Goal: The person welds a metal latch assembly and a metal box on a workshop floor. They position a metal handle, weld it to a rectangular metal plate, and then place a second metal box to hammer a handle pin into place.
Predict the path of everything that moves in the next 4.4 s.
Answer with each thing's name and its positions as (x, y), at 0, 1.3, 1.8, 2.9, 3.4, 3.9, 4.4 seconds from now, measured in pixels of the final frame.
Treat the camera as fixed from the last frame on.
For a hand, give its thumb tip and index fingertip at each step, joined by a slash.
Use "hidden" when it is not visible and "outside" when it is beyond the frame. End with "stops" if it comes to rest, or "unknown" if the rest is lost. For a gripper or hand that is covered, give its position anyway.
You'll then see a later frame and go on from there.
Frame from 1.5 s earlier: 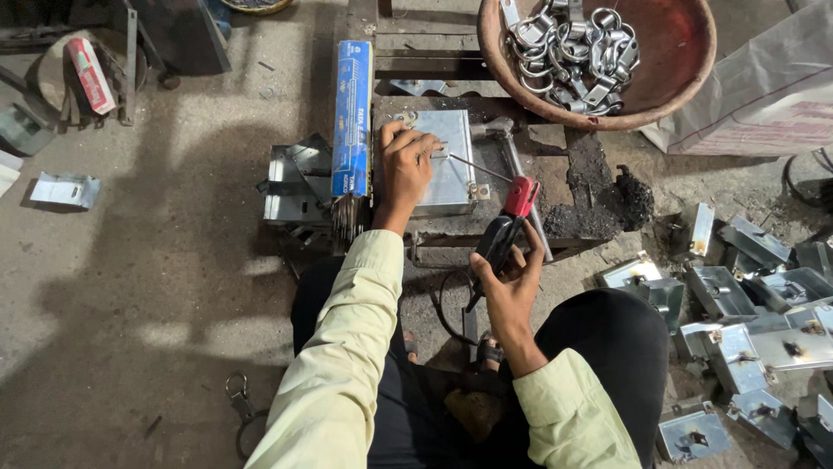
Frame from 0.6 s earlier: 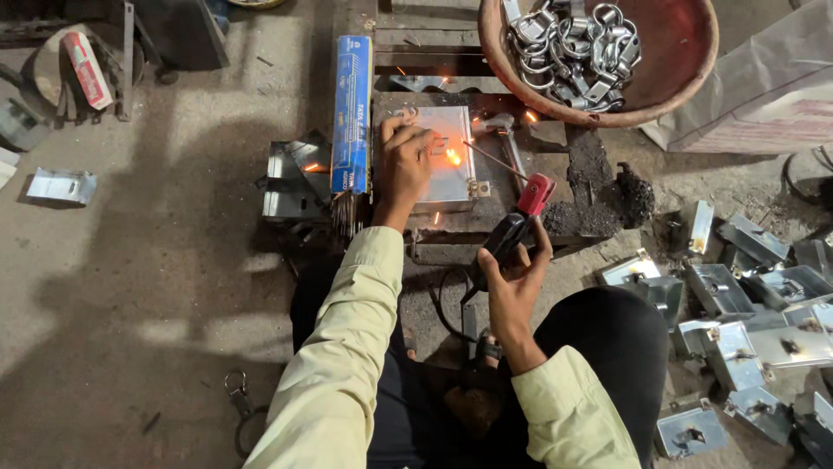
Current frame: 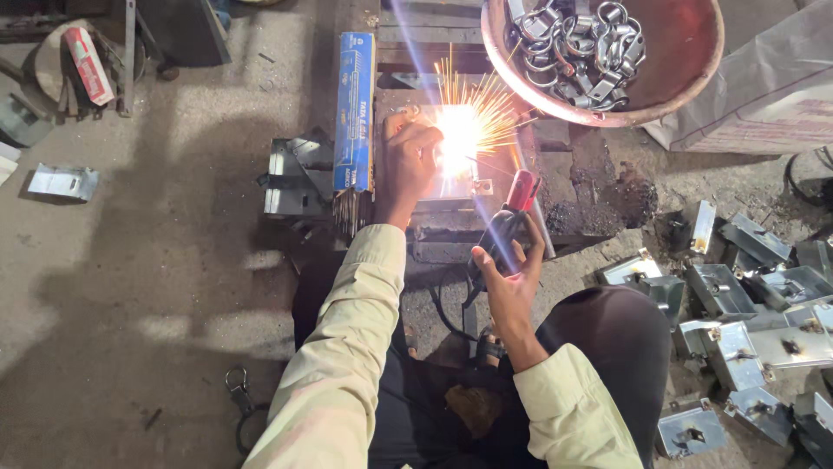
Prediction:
red and black welding electrode holder: (512, 215) (564, 225) (682, 356) hidden hidden hidden hidden
metal latch box with ring handle: (437, 156) (441, 157) (451, 148) (434, 143) (422, 103) (466, 195) (497, 210)
left hand: (432, 141)/(441, 138) (437, 142)/(440, 133) (487, 202)/(411, 175) (473, 191)/(395, 173) (427, 141)/(366, 151) (384, 234)/(451, 218) (408, 251)/(474, 245)
right hand: (476, 252)/(523, 217) (531, 251)/(572, 219) (707, 363)/(658, 352) (587, 350)/(591, 334) (572, 338)/(573, 326) (454, 342)/(456, 296) (444, 315)/(448, 263)

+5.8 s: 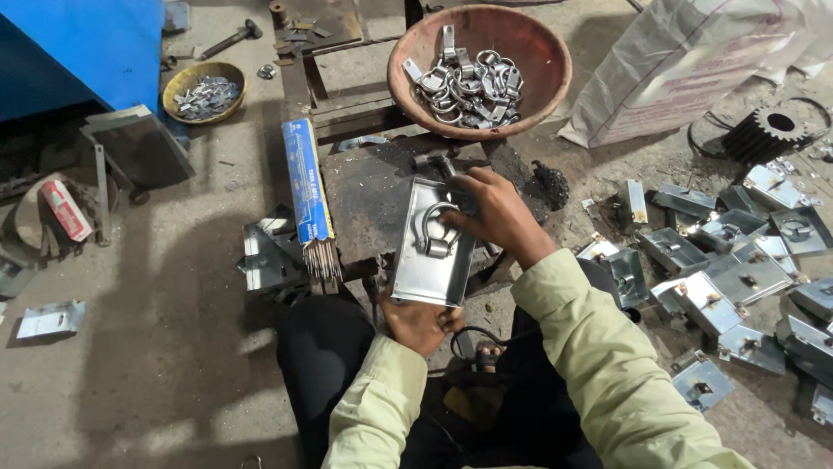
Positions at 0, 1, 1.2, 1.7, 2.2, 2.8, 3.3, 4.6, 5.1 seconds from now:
red and black welding electrode holder: hidden hidden hidden (660, 397) (670, 237) (443, 203) (475, 222) (459, 220) (462, 221)
metal latch box with ring handle: (436, 242) (438, 243) (439, 240) (407, 204) (395, 205) stops
left hand: (387, 283)/(447, 278) (385, 281)/(447, 281) (392, 278)/(448, 285) (381, 251)/(361, 186) (368, 245)/(348, 215) (433, 346)/(431, 327) (429, 350)/(425, 331) stops
right hand: (445, 217)/(454, 179) (446, 210)/(449, 183) (448, 213)/(452, 173) (670, 352)/(636, 382) (701, 240)/(675, 221) (427, 239)/(455, 194) (450, 253)/(487, 217) (439, 253)/(470, 214) (443, 248)/(473, 211)

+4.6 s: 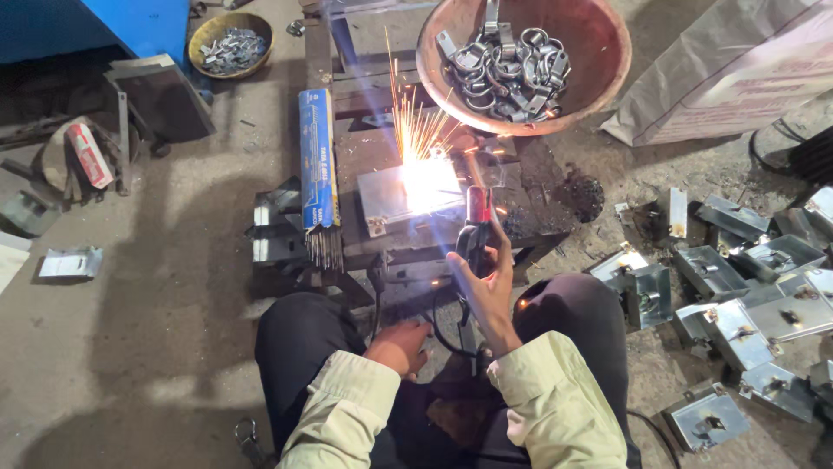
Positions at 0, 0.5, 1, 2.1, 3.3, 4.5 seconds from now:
red and black welding electrode holder: (478, 224) (480, 224) (516, 225) (371, 247) (355, 244) hidden
left hand: (426, 356)/(427, 334) (427, 356)/(429, 330) (440, 343)/(431, 328) (445, 311)/(440, 301) (424, 300)/(423, 298) (394, 229)/(350, 174)
right hand: (451, 258)/(490, 217) (457, 252)/(494, 214) (486, 252)/(529, 214) (388, 306)/(374, 248) (375, 300)/(362, 243) (658, 327)/(668, 316)

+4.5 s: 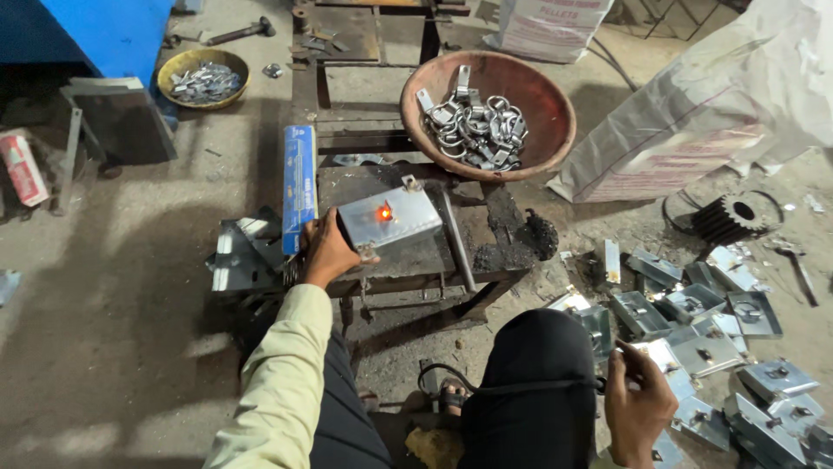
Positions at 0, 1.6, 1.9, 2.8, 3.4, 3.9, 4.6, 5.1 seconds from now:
slotted rectangular metal box: (256, 246) (266, 251) (250, 249) (401, 236) (401, 240) (404, 275) (395, 265) (398, 265)
chrome ring handle with tab: hidden hidden hidden hidden hidden hidden (487, 222) (419, 268)
left hand: (376, 263)/(338, 209) (283, 282)/(281, 279) (234, 265)/(222, 254) (389, 261)/(400, 251) (399, 293)/(407, 288) (425, 334)/(428, 323) (425, 303)/(424, 275) (417, 322)/(423, 298)

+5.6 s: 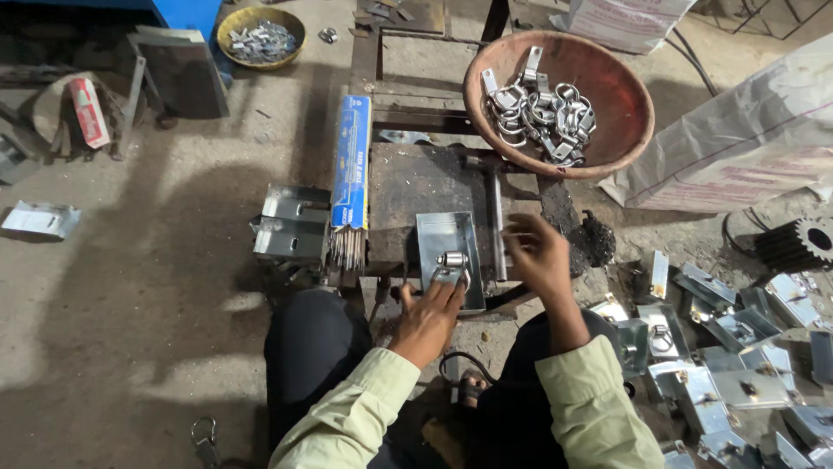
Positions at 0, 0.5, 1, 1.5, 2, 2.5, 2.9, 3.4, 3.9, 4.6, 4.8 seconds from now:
slotted rectangular metal box: (449, 261) (451, 266) (449, 269) (453, 265) (451, 266) (449, 260) (448, 265) (450, 200) (437, 196) stops
chrome ring handle with tab: (452, 270) (455, 275) (455, 280) (457, 275) (456, 274) (445, 272) (447, 279) (455, 234) (450, 213) stops
steel-handled hammer: (497, 212) (496, 211) (496, 222) (539, 266) (562, 270) (593, 275) (475, 278) (514, 271) (537, 254) (513, 238) (469, 253)
left hand: (448, 317)/(462, 285) (445, 322)/(467, 291) (450, 324)/(467, 300) (452, 318)/(467, 293) (450, 317)/(468, 295) (450, 316)/(465, 289) (452, 316)/(460, 304) (446, 198)/(435, 201) (439, 150)/(427, 167) (436, 147)/(427, 163) (433, 147)/(424, 162)
right hand: (497, 242)/(501, 223) (500, 257)/(512, 244) (491, 263)/(507, 251) (515, 353)/(530, 317) (531, 355)/(538, 330) (570, 336)/(568, 307) (507, 318)/(506, 293) (505, 310)/(522, 277) (515, 303)/(533, 279) (495, 296)/(507, 269) (479, 296)/(486, 264)

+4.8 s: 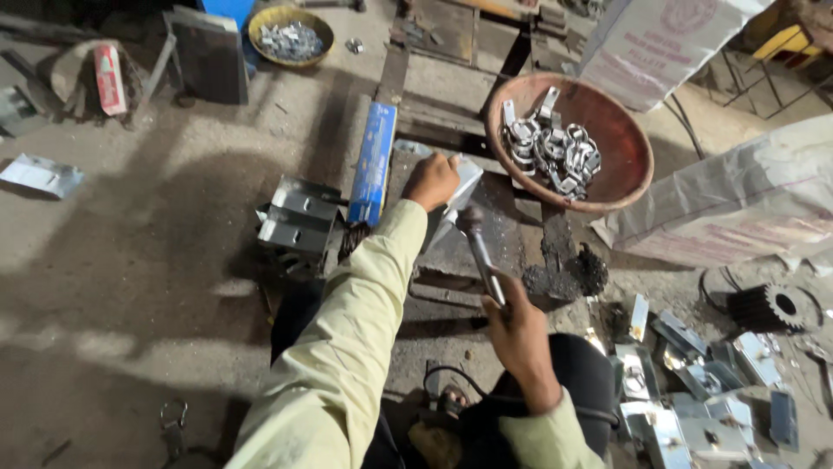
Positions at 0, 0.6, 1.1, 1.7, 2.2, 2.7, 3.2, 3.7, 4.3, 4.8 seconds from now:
red and black welding electrode holder: hidden hidden hidden hidden (680, 360) (524, 271) (508, 267) (503, 268) (504, 264) (514, 267)
chrome ring handle with tab: (464, 222) (470, 223) (450, 183) (458, 202) (456, 206) (456, 208) (463, 211) (459, 209) hidden hidden
steel-handled hammer: (483, 258) (495, 237) (521, 227) stops
left hand: (457, 156)/(446, 169) (459, 160)/(447, 174) (422, 210)/(423, 212) (456, 202)/(455, 190) (452, 199)/(453, 198) (452, 204)/(453, 200) (455, 204)/(458, 200) (455, 203)/(459, 202) (450, 206)/(460, 202) (457, 204)/(462, 200)
right hand: (487, 299)/(497, 270) (504, 277)/(513, 258) (530, 268)/(530, 255) (618, 426)/(573, 429) (711, 378)/(694, 344) (494, 286)/(533, 277) (469, 288)/(517, 271) (467, 291)/(512, 271) (473, 285)/(511, 267) (476, 288)/(520, 269)

